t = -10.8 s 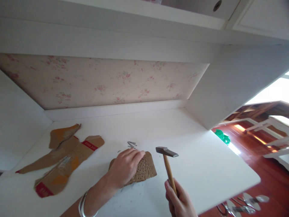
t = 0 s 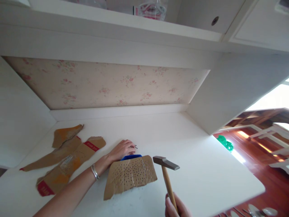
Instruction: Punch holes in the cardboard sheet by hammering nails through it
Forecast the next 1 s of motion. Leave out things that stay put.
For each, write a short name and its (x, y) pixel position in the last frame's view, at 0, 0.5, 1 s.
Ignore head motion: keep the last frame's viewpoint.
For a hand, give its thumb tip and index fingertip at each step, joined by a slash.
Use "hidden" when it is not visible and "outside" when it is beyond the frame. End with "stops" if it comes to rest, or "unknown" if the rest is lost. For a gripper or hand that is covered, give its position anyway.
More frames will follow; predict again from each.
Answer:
left hand: (136, 153)/(136, 154) (135, 154)/(135, 155) (125, 145)/(126, 146)

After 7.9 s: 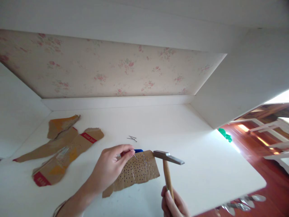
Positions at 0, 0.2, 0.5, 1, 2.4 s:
small metal nail: (135, 156) (143, 165) (144, 161) (143, 157) hidden
left hand: (133, 151)/(135, 151) (142, 163)/(143, 163) (143, 163)/(145, 159) (142, 159)/(142, 157) (147, 165)/(149, 165)

